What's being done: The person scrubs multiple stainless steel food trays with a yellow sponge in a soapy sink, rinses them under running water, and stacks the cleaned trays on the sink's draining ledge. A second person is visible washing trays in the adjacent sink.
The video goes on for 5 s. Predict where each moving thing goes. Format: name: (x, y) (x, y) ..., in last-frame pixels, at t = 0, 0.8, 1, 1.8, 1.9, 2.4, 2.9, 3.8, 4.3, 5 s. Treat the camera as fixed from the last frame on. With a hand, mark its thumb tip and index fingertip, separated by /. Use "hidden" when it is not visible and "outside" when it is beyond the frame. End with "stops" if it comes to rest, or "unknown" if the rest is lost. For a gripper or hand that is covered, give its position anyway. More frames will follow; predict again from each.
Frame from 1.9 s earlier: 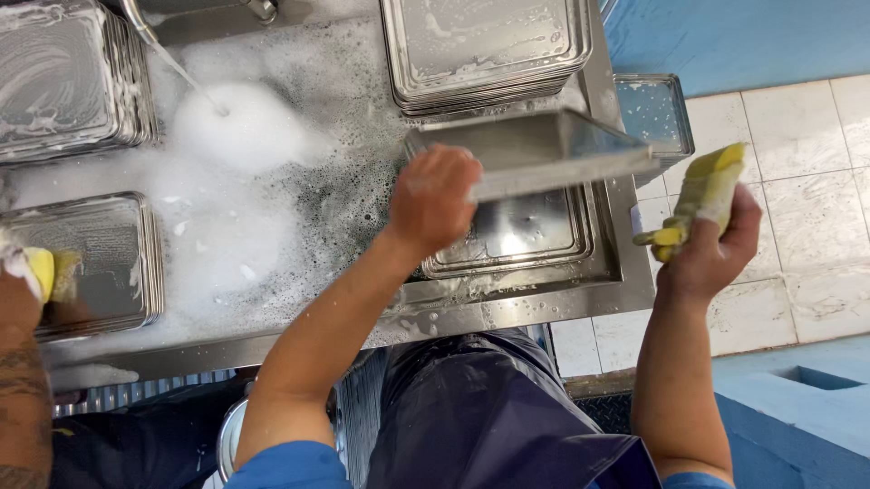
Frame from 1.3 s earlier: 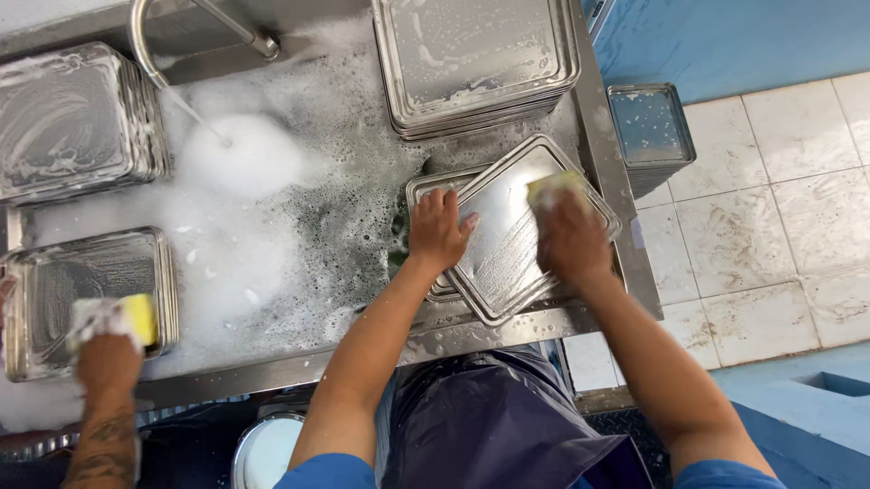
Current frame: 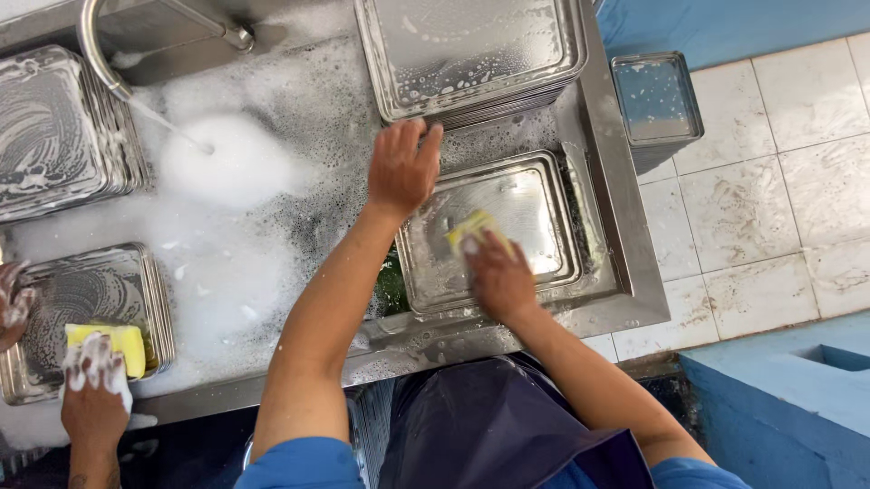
yellow sponge: (474, 234) (548, 221) (569, 213) (615, 193) (572, 210) (453, 260) (548, 186) (515, 190) (513, 150) (705, 201)
stainless steel tray: (487, 231) (507, 217) (507, 211) (532, 283) (509, 271) (520, 274) (632, 90) (477, 60) stops
stainless steel tray: hidden hidden hidden (492, 238) (492, 238) (492, 238) (492, 238) (485, 198) (502, 214) (524, 228)
left hand: (433, 149)/(435, 128) (476, 178)/(478, 153) (465, 152)/(465, 136) (558, 328)/(564, 315) (549, 328)/(567, 311) (461, 194)/(460, 197) (512, 142)/(503, 118) (431, 171)/(422, 146) (426, 178)/(418, 167) (508, 307)/(508, 300)
right hand: (473, 268)/(464, 242) (539, 257)/(534, 235) (571, 247)/(570, 220) (618, 234)/(611, 209) (579, 251)/(564, 232) (455, 311)/(434, 288) (548, 234)/(541, 214) (515, 218)/(509, 211) (497, 181)/(491, 179) (696, 207)/(714, 192)

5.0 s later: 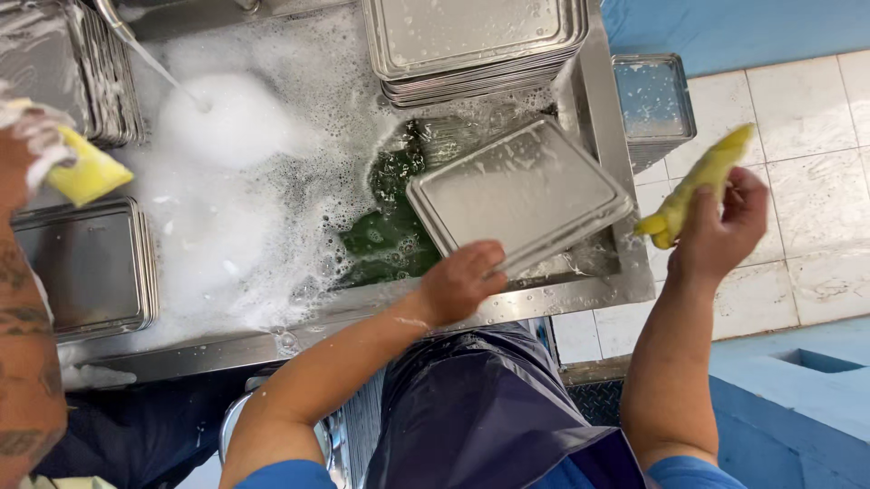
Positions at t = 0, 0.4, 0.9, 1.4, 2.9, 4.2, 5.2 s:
yellow sponge: (700, 187) (499, 215) (452, 270) (512, 235) stops
stainless steel tray: (521, 198) (508, 226) (469, 236) (487, 15) hidden hidden hidden
stack of washed steel trays: (476, 43) (476, 43) (476, 43) (476, 43) outside outside (438, 204)
left hand: (500, 282)/(501, 275) (467, 221)/(445, 187) (424, 196)/(396, 202) (423, 94)/(430, 79) outside (383, 3)/outside (379, 311)/(341, 253)
right hand: (693, 186)/(712, 171) (507, 251)/(497, 234) (470, 302)/(445, 289) (547, 195)/(554, 163) outside outside (556, 210)/(556, 217)

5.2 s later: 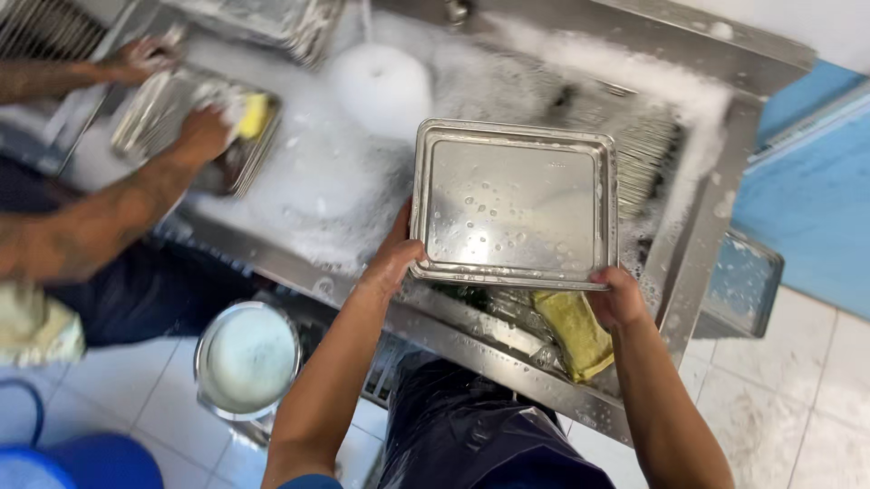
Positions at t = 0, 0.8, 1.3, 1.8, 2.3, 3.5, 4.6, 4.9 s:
stack of washed steel trays: (515, 204) outside outside (173, 464) (173, 464) hidden hidden hidden
small stack of steel trays: hidden hidden hidden hidden hidden (424, 157) (409, 130) (403, 129)
left hand: (419, 251)/(417, 193) outside outside outside (321, 455)/(309, 435) (357, 156)/(357, 152) (387, 143)/(374, 135) (386, 145)/(369, 136)
right hand: (602, 274)/(597, 279) (333, 479)/(316, 445) (301, 479)/(298, 476) (270, 470)/(262, 442) (337, 451)/(334, 432) (388, 160)/(381, 168) (421, 140)/(431, 115) (415, 139)/(429, 116)

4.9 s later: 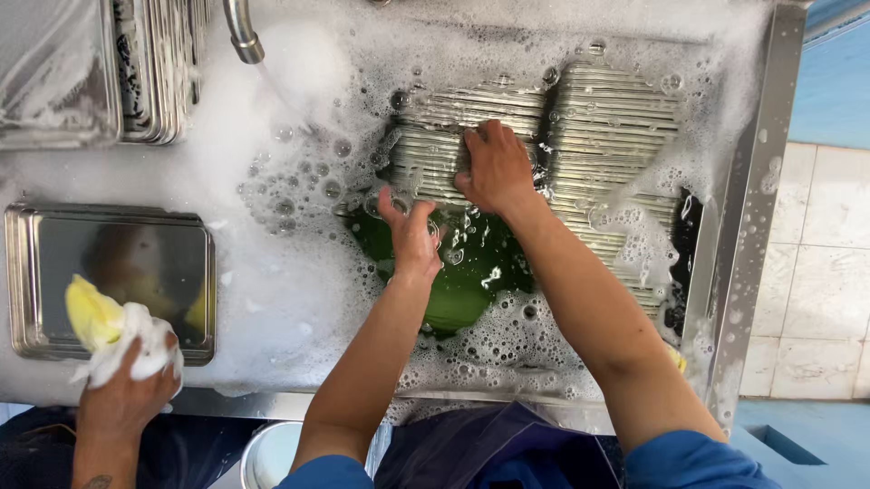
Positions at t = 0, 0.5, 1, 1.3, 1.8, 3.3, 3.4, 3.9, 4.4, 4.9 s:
small stack of steel trays: (442, 170) (449, 180) (462, 184) (456, 191) (451, 197) (449, 194) (448, 195) (447, 180) (444, 179) (442, 161)
left hand: (430, 205)/(388, 187) (431, 208)/(399, 188) (437, 215)/(400, 193) (437, 216)/(409, 190) (414, 215)/(403, 192) (423, 212)/(427, 190) (427, 209)/(429, 189) (427, 195)/(428, 183) (433, 193)/(425, 180) (422, 160)/(423, 161)
right hand: (462, 176)/(469, 132) (453, 185)/(474, 145) (456, 196)/(475, 152) (445, 198)/(461, 157) (428, 200)/(445, 156) (440, 190)/(461, 174) (439, 188)/(460, 174) (439, 160)/(456, 150) (436, 136)/(461, 104) (465, 117)/(465, 91)

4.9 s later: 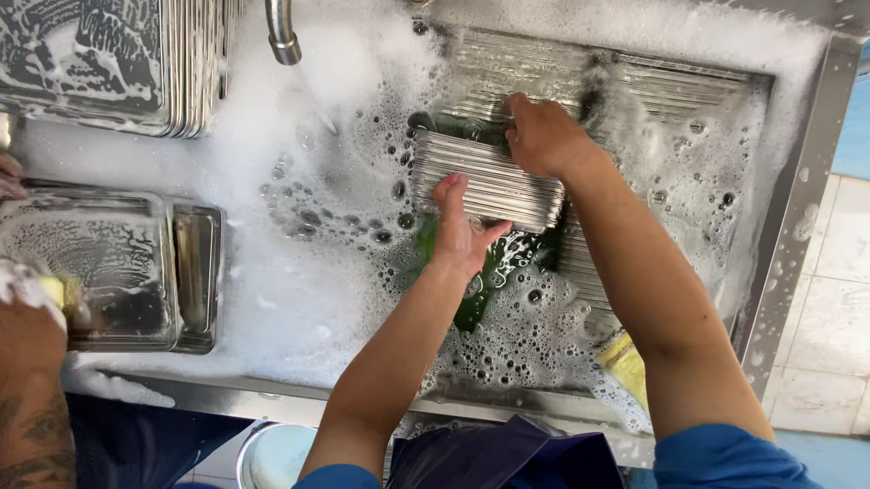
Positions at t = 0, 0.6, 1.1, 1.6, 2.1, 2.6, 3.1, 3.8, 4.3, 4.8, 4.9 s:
small stack of steel trays: (487, 181) (487, 186) (490, 189) (491, 183) (500, 180) (508, 184) (530, 178) (554, 107) stops
thick stack of steel trays: (517, 79) (517, 79) (529, 90) (531, 79) (536, 78) (567, 102) (795, 196) (791, 294) (772, 404) (716, 437) (689, 414)
left hand: (465, 176)/(462, 174) (522, 237)/(504, 155) (529, 227)/(501, 158) (528, 230)/(501, 155) (528, 227)/(499, 151) (515, 232)/(489, 144) (533, 231)/(520, 122) (665, 186)/(664, 156) (616, 311)/(616, 279) (533, 355)/(564, 288) (515, 358)/(539, 290)
right hand: (512, 133)/(515, 104) (506, 143)/(498, 133) (511, 130)/(502, 31) (499, 124)/(482, 33) (510, 142)/(502, 26) (619, 191)/(694, 76) (782, 331)/outside (756, 411)/outside outside outside outside

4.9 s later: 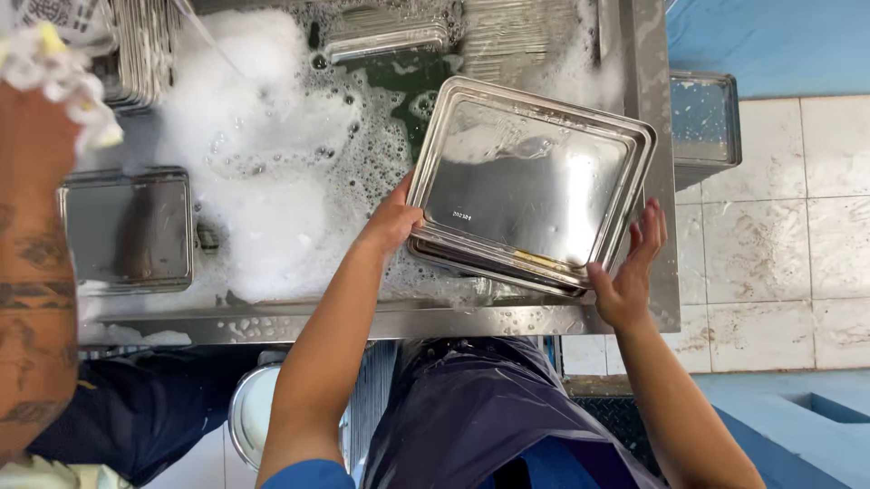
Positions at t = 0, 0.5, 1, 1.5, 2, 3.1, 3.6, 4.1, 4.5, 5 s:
yellow sponge: (574, 252) (574, 252) (574, 252) (574, 252) (574, 252) (574, 252) (574, 252) (539, 231) (513, 215) (500, 201)
thick stack of steel trays: (530, 186) (494, 177) (479, 199) (495, 269) (502, 288) (508, 292) (497, 257) (461, 155) (490, 119) (509, 103)
left hand: (419, 218)/(424, 163) (413, 170)/(416, 169) (383, 237)/(371, 202) (397, 310)/(374, 239) (401, 320)/(385, 259) (405, 328)/(396, 276) (401, 299)/(400, 271) (371, 184)/(375, 185) (395, 126)/(400, 130) (428, 104)/(422, 91)
right hand: (588, 260)/(641, 210) (574, 215)/(571, 170) (567, 235)/(582, 153) (558, 330)/(589, 262) (577, 363)/(599, 294) (569, 346)/(561, 312) (564, 330)/(564, 310) (603, 170)/(541, 175) (529, 214)/(545, 186) (511, 203)/(520, 189)

